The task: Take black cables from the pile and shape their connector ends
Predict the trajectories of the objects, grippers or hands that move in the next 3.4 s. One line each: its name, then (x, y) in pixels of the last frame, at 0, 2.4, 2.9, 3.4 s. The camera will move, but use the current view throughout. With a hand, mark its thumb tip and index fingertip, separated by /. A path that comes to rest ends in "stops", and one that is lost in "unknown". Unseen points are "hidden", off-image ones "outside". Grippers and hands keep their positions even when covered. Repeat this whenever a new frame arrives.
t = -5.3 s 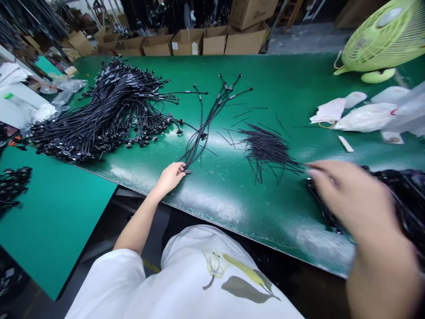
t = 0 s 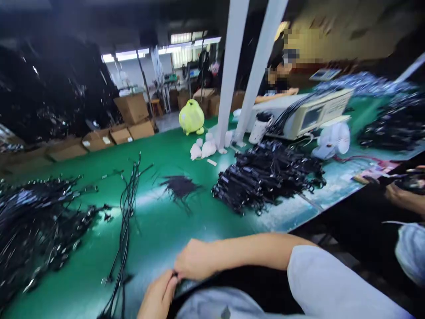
black cable with connectors: (176, 276) hidden (164, 236) (170, 236)
left hand: (180, 278)/(185, 285) (169, 247)/(167, 231) (160, 243)/(173, 250) unknown

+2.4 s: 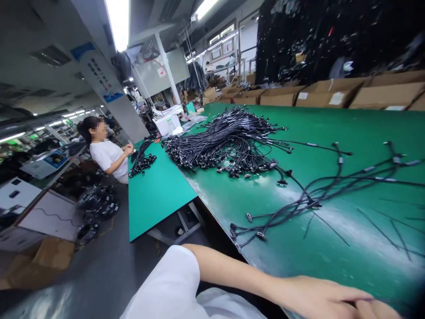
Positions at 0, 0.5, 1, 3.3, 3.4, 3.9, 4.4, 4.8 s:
black cable with connectors: hidden (400, 312) outside hidden hidden hidden hidden hidden
black cable with connectors: hidden hidden hidden hidden hidden (314, 192) (320, 153) (276, 178)
left hand: (362, 313)/(378, 299) outside unknown

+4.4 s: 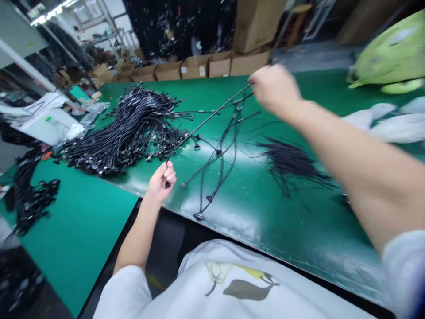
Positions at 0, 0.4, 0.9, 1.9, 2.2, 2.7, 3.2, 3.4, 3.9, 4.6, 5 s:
black cable with connectors: (207, 120) (191, 152) (204, 176) (257, 188) (257, 188) (250, 192) (265, 203) (272, 214) (271, 216) (279, 205) (272, 206)
left hand: (168, 163)/(171, 167) (188, 174)/(192, 171) (184, 175)/(193, 174) (250, 189)/(251, 197) (241, 178)/(252, 199) (231, 182)/(242, 201) (264, 210)/(258, 221) (269, 209)/(270, 219) (263, 200)/(291, 224) (277, 206)/(278, 215) (268, 211)/(260, 221)
right hand: (255, 79)/(257, 85) (255, 173)/(258, 176) (277, 166)/(270, 168) (264, 188)/(262, 180) (272, 171)/(263, 182) (280, 176)/(265, 189) (271, 177)/(262, 182) (268, 178)/(266, 179) (273, 173)/(265, 179) (286, 175)/(273, 179) (284, 189)/(274, 185)

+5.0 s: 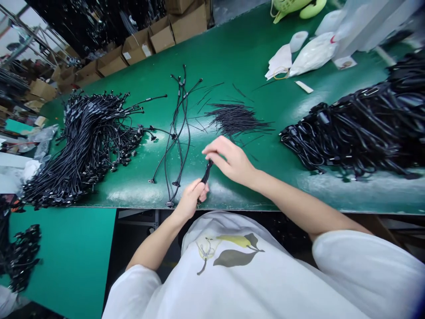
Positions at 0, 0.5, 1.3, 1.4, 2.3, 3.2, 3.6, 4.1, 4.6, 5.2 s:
black cable with connectors: (206, 175) (212, 193) (218, 168) (218, 167) (210, 194) (205, 166) (204, 168) (201, 179) (216, 166) (237, 173)
black twist tie: hidden hidden (233, 165) (212, 170) hidden hidden hidden hidden hidden hidden
left hand: (206, 181)/(207, 190) (212, 197)/(211, 202) (219, 171)/(221, 168) (218, 171)/(223, 169) (227, 179)/(221, 183) (203, 165)/(204, 159) (207, 185)/(215, 177) (212, 178)/(194, 155) (216, 177)/(216, 166) (238, 185)/(240, 190)
right hand: (204, 159)/(199, 158) (212, 198)/(218, 196) (235, 170)/(232, 166) (224, 178)/(220, 177) (217, 187)/(224, 183) (207, 167)/(211, 172) (209, 164)/(214, 173) (207, 177)/(210, 183) (212, 176)/(220, 185) (223, 160)/(234, 165)

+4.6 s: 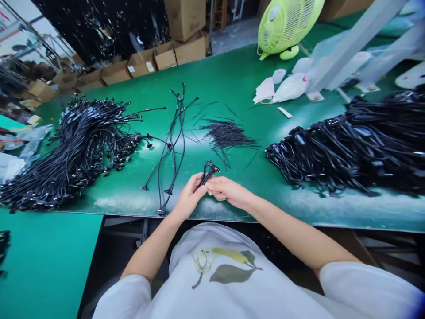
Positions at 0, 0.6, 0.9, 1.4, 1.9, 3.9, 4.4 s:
black cable with connectors: (208, 175) (227, 182) (235, 181) (415, 97) hidden hidden hidden
black cable with connectors: hidden hidden hidden hidden hidden (153, 159) (190, 187)
left hand: (207, 185)/(208, 174) (228, 194)/(229, 199) (236, 191)/(229, 203) (207, 188)/(207, 184) (164, 195)/(161, 186) (146, 180)/(152, 184) (170, 192)/(183, 196)
right hand: (203, 183)/(211, 193) (215, 169)/(224, 175) (227, 173)/(229, 170) (390, 106)/(421, 93) (232, 164)/(226, 159) (216, 174)/(213, 179) (202, 169)/(200, 165)

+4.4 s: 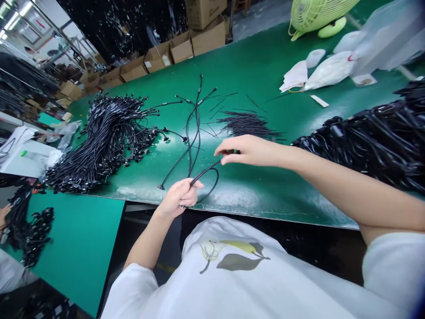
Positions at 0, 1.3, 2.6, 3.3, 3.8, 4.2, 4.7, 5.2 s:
black cable with connectors: (207, 178) (202, 173) (209, 189) (224, 202) (220, 175) (214, 180) (203, 173) (205, 198)
black twist tie: (275, 155) (275, 155) (275, 155) (275, 155) (270, 160) (244, 171) (209, 186) hidden
left hand: (188, 181)/(200, 186) (190, 172)/(197, 181) (212, 184)/(211, 196) (226, 201)/(223, 210) (219, 179)/(219, 188) (213, 184)/(218, 191) (203, 182)/(211, 183) (212, 194)/(206, 198)
right hand: (220, 162)/(218, 158) (210, 155)/(211, 169) (213, 178)/(206, 175) (228, 202)/(229, 202) (277, 156)/(275, 157) unknown

